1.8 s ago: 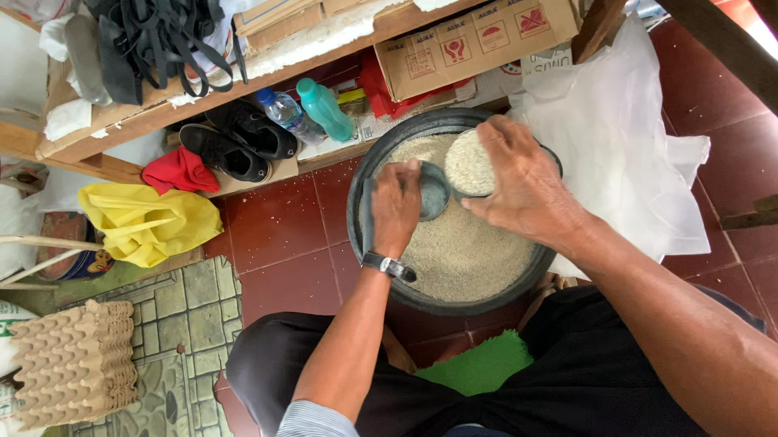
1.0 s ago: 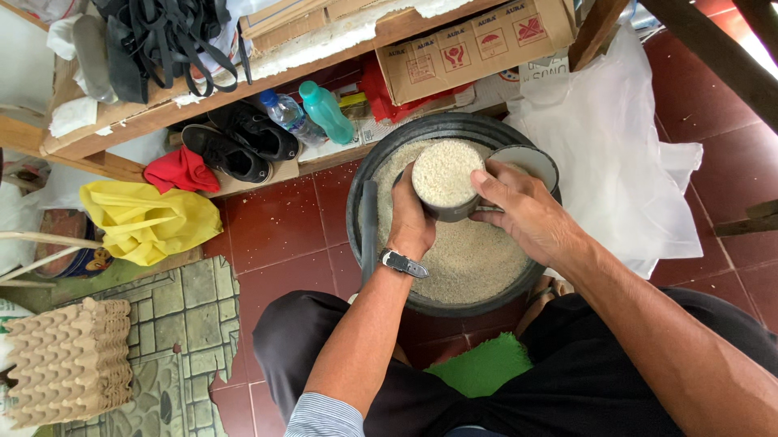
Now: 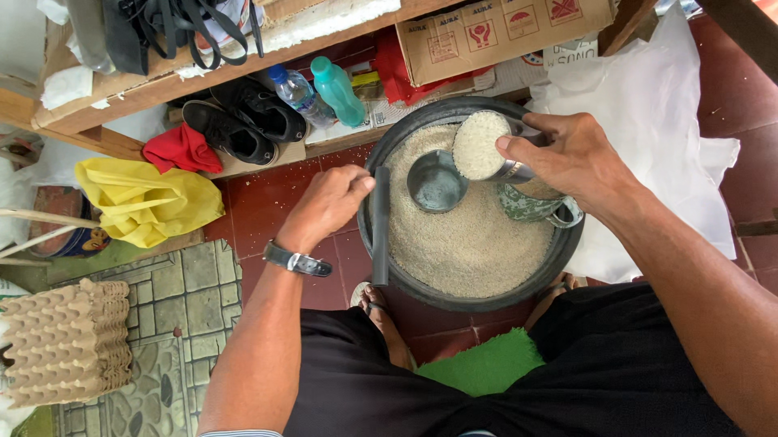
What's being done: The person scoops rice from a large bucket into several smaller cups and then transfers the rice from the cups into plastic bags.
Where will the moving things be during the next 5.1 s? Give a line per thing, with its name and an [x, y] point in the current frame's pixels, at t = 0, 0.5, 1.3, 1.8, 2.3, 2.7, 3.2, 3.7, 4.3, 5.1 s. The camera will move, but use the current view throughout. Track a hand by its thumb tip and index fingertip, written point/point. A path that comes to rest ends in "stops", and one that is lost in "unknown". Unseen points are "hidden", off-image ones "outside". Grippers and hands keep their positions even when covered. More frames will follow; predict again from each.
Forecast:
shiny steel measuring cup: [492, 147] [495, 135] [492, 129] [504, 119] [500, 116] [495, 108] [507, 103] [507, 93] [497, 94] [501, 88]
left hand: [366, 182]/[368, 180] [347, 168]/[345, 159] [330, 168]/[332, 169] [322, 168]/[324, 173] [326, 167]/[323, 180] [328, 166]/[328, 178] [325, 166]/[323, 181] [314, 162]/[317, 163] [299, 159]/[304, 161] [278, 190]/[286, 202]
right hand: [500, 148]/[522, 121] [500, 134]/[512, 113] [495, 130]/[522, 100] [503, 126]/[526, 89] [499, 130]/[519, 86] [490, 126]/[509, 86] [496, 122]/[517, 81] [494, 117]/[511, 75] [484, 119]/[498, 96] [489, 115]/[505, 89]

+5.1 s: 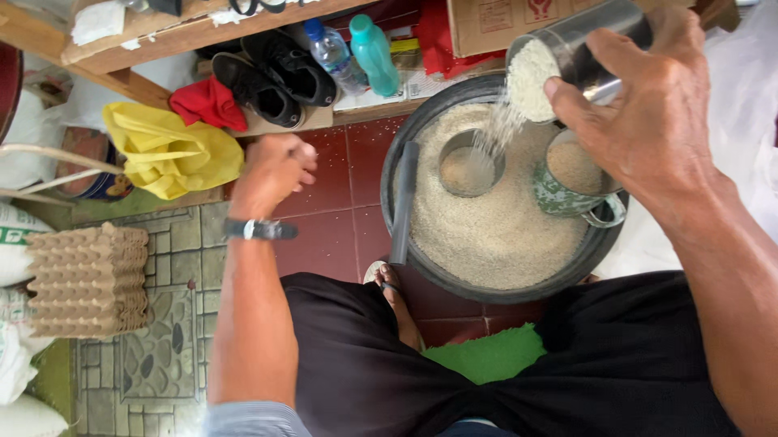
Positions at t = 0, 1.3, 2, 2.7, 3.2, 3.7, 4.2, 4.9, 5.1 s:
shiny steel measuring cup: [575, 61] [568, 59] [567, 50] [560, 51] [550, 66] [550, 65] [551, 64] [550, 58] [546, 57]
left hand: [308, 151]/[316, 165] [246, 156]/[255, 161] [246, 152]/[250, 157] [262, 150]/[267, 149] [331, 190]/[331, 170] [342, 199]/[343, 180] [354, 201]/[352, 180] [364, 193]/[363, 173] [364, 196]/[365, 186]
right hand: [554, 91]/[579, 62] [545, 88]/[579, 54] [543, 92]/[570, 46] [537, 91]/[566, 50] [527, 99]/[561, 44] unknown

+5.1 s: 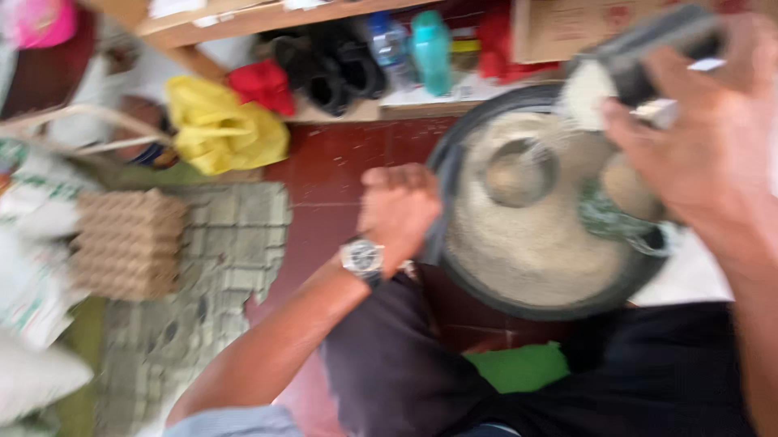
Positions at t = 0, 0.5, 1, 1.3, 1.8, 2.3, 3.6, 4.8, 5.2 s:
shiny steel measuring cup: [635, 70] [643, 60] [641, 58] [647, 57] [640, 58] [638, 58] [645, 52] [649, 48] [642, 51]
left hand: [414, 193]/[417, 183] [408, 90]/[387, 106] [385, 113]/[386, 131] [387, 121]/[384, 141] [381, 123]/[380, 140] [377, 123]/[377, 138] [370, 118]/[369, 136] [366, 116]/[367, 130] [367, 115]/[368, 130]
right hand: [603, 106]/[643, 68] [604, 111]/[646, 62] [600, 107]/[646, 63] [604, 108]/[652, 63] [595, 108]/[648, 62] [593, 109]/[646, 65] [597, 111]/[654, 58] [600, 104]/[663, 49] [594, 107]/[653, 57]

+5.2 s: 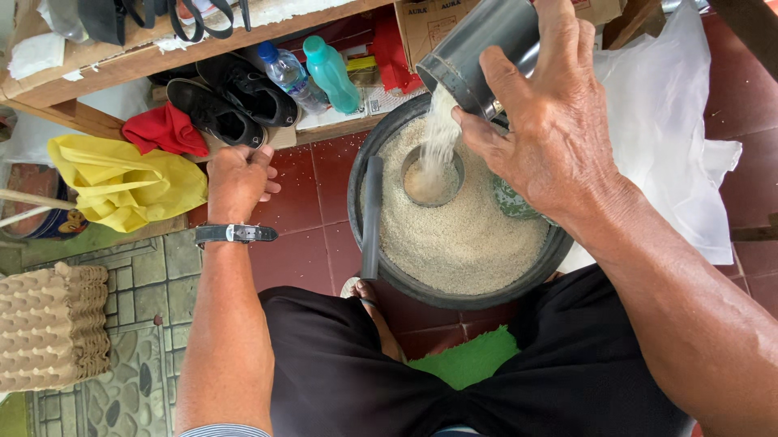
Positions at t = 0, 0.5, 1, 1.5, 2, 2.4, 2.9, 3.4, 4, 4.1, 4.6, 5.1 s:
shiny steel measuring cup: [480, 55] [488, 47] [481, 51] [488, 44] [476, 53] [484, 44] [483, 42] [487, 40] [483, 51] [483, 56] [453, 91] [455, 87]
left hand: [268, 146]/[274, 161] [271, 147]/[276, 163] [271, 147]/[276, 165] [276, 146]/[281, 162] [274, 146]/[278, 165] [269, 145]/[275, 160] [266, 144]/[272, 159] [267, 143]/[271, 161] [265, 142]/[270, 161] [264, 142]/[270, 161] [280, 136]/[282, 148] [276, 137]/[278, 150]
right hand: [458, 109]/[489, 60] [468, 110]/[497, 54] [460, 115]/[489, 59] [465, 107]/[499, 48] [458, 115]/[487, 61] [464, 113]/[497, 51] [460, 111]/[497, 52] [457, 108]/[501, 49] [466, 119]/[501, 62] [464, 116]/[498, 63] [461, 86]/[479, 90] [464, 68]/[486, 84]

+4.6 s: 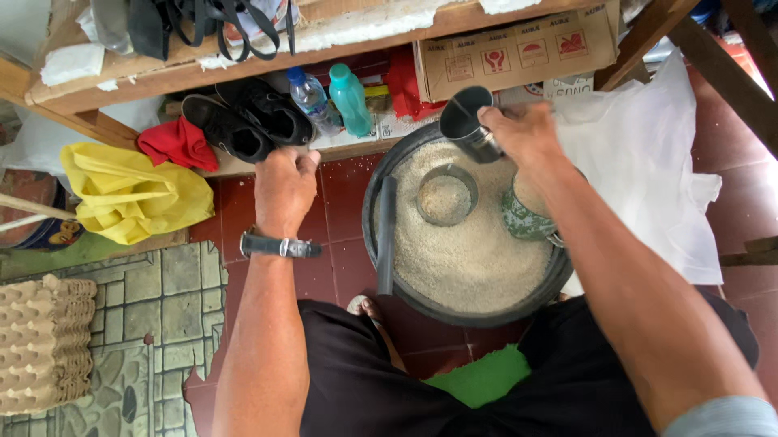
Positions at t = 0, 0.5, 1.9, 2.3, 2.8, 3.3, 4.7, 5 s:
shiny steel measuring cup: [472, 123] [472, 119] [453, 264] [453, 264] [453, 264] [453, 264] [471, 238] [475, 238]
dull gray metal cup: [446, 195] [446, 195] [446, 195] [446, 196] [443, 178] stops
green and white enamel mug: [532, 209] [532, 209] [532, 209] [565, 197] [564, 201] [568, 186] [587, 192] [583, 186]
left hand: [311, 155]/[309, 166] [306, 155]/[304, 168] [432, 226]/[415, 251] [428, 204]/[426, 220] [429, 177]/[421, 199] [443, 239]/[427, 239] [447, 234]/[442, 219] [448, 232]/[442, 217]
right hand: [480, 119]/[493, 123] [482, 103]/[499, 118] [517, 247]/[518, 245] [568, 215]/[569, 223] [562, 221]/[561, 236] [566, 207]/[570, 228] [541, 223]/[563, 233] [536, 220]/[559, 230]

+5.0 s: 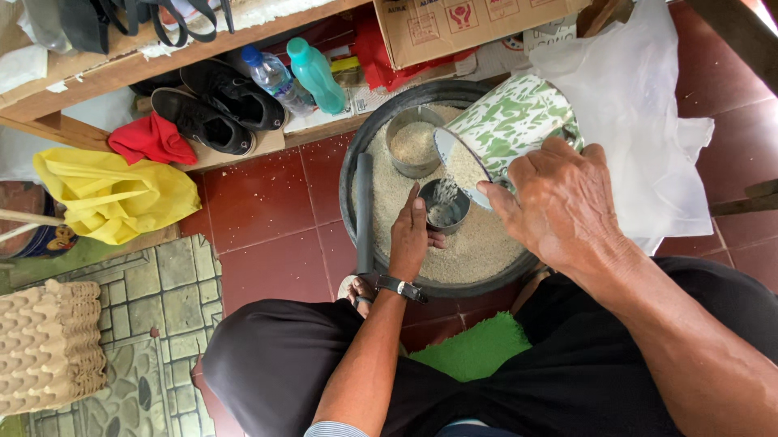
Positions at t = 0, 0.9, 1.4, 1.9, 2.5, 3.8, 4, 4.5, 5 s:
green and white enamel mug: [506, 136] [504, 149] [513, 129] [515, 132] [519, 131] [524, 119] [517, 122] [526, 113] [524, 113]
left hand: [419, 201]/[415, 186] [419, 203]/[417, 188] [418, 202]/[417, 187] [402, 202]/[404, 199] [292, 167]/[289, 160] [243, 164]/[252, 168] stops
right hand: [495, 180]/[521, 188] [495, 188]/[518, 189] [498, 182]/[527, 187] [501, 192]/[530, 197] [494, 188]/[532, 198] [498, 180]/[546, 208] [483, 191]/[544, 210] [488, 178]/[551, 212] [484, 178]/[551, 214]

